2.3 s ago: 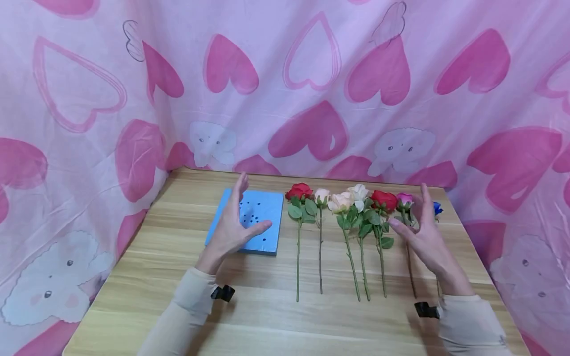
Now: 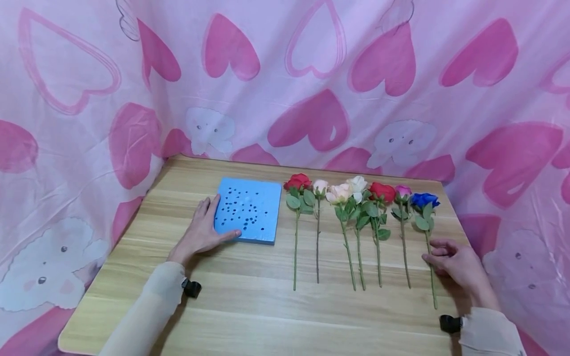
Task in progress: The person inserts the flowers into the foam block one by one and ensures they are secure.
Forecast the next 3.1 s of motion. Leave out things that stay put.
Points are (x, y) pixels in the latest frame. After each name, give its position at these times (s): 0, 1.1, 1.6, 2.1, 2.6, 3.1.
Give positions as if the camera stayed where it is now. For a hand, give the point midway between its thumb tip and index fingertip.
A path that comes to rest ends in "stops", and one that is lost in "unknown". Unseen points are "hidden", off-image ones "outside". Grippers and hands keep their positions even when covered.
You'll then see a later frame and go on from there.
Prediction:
blue rose: (426, 222) (447, 201) (457, 189) (442, 168) (411, 143) (376, 128)
right hand: (430, 250) (441, 235) (437, 224) (420, 201) (395, 180) (363, 166)

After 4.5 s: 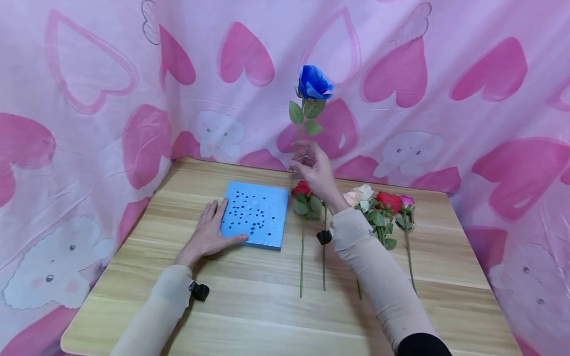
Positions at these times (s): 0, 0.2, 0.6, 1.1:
blue rose: (306, 113) (296, 113) (270, 115) (251, 118)
right hand: (293, 153) (283, 152) (259, 154) (241, 155)

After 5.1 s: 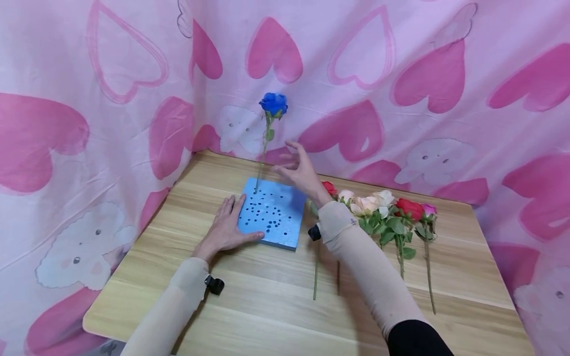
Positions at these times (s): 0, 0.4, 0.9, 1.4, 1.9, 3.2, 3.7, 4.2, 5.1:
right hand: (281, 153) (301, 147) (329, 142) (374, 140) (421, 148) (487, 181) (465, 203) (445, 221) (443, 241)

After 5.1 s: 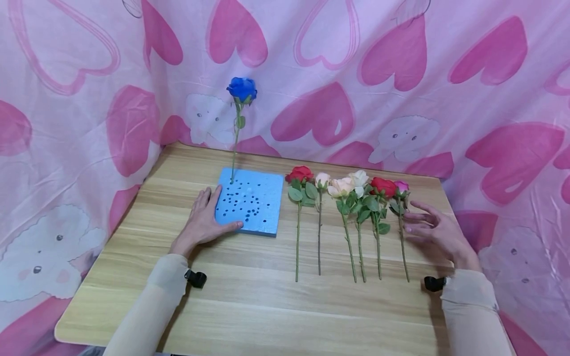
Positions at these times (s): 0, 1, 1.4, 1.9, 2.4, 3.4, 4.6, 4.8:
bright pink rose: (400, 208) (405, 206) (406, 205) (418, 196) (431, 183) (441, 133) (368, 109) (352, 107)
right hand: (414, 217) (402, 228) (403, 228) (412, 218) (420, 206) (416, 163) (351, 140) (337, 138)

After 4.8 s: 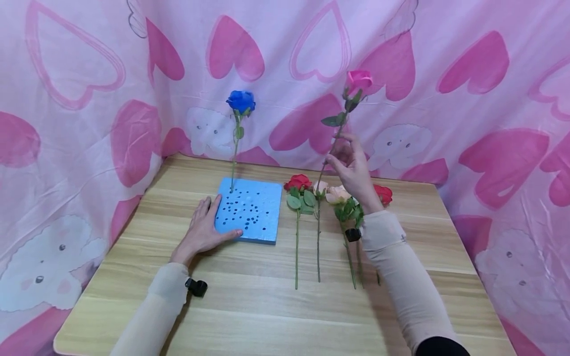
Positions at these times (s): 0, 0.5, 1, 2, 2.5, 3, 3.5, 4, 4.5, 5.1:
bright pink rose: (345, 116) (310, 111) (289, 113) (257, 128) (253, 130) stops
right hand: (333, 145) (301, 143) (281, 144) (251, 154) (248, 156) (246, 159) (246, 159) (253, 157) (267, 151) (295, 144)

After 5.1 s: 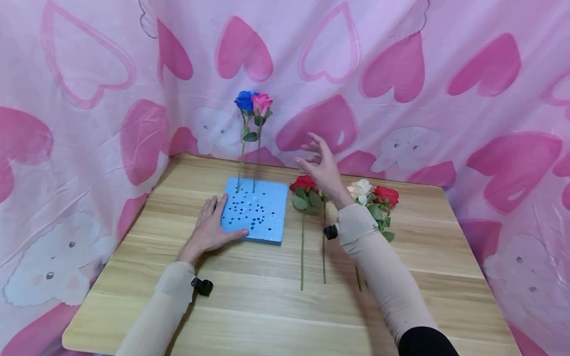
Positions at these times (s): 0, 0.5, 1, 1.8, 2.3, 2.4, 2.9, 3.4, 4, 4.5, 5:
red rose: (382, 221) (382, 221) (382, 221) (382, 221) (382, 221) (382, 221) (382, 221) (383, 219) (384, 215) (398, 203) (410, 180)
right hand: (303, 145) (338, 141) (374, 141) (423, 162) (408, 195) (404, 201) (392, 227) (383, 236) (386, 232) (394, 218) (400, 198)

